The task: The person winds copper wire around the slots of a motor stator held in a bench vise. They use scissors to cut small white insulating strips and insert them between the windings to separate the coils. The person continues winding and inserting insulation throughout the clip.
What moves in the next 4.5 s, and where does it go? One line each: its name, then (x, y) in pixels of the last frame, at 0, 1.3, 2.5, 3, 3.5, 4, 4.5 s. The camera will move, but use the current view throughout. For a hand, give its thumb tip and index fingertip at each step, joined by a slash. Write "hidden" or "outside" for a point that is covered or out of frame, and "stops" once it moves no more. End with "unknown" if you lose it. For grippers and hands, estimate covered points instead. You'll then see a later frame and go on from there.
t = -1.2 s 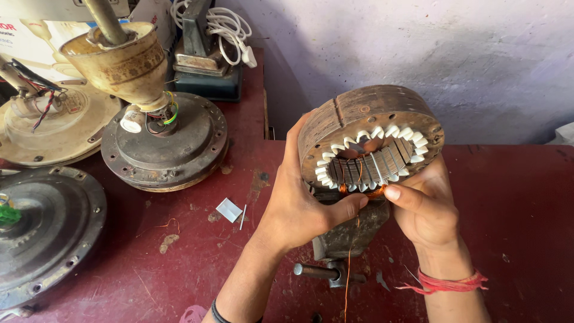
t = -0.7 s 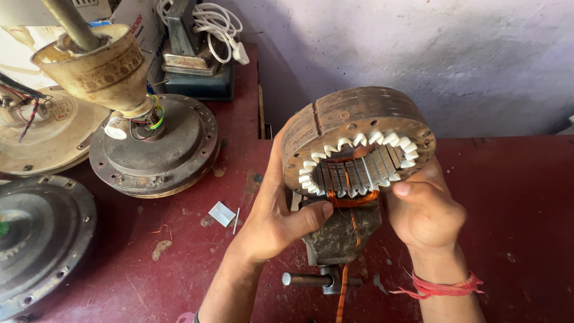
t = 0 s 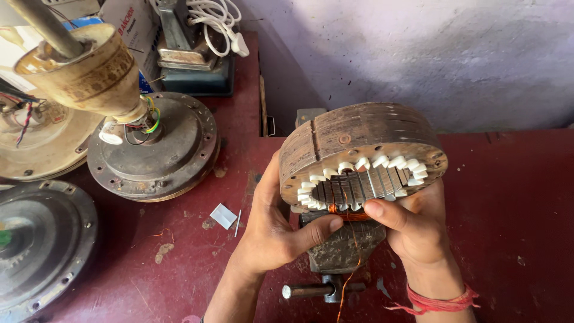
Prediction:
round motor stator with copper winding: (362, 160) (411, 304) stops
small white insulating paper piece: (223, 216) (233, 248) outside outside outside outside outside
left hand: (340, 226)/(315, 140) (220, 266)/(223, 246) outside outside outside outside outside
right hand: (370, 203)/(383, 142) outside outside outside outside outside outside

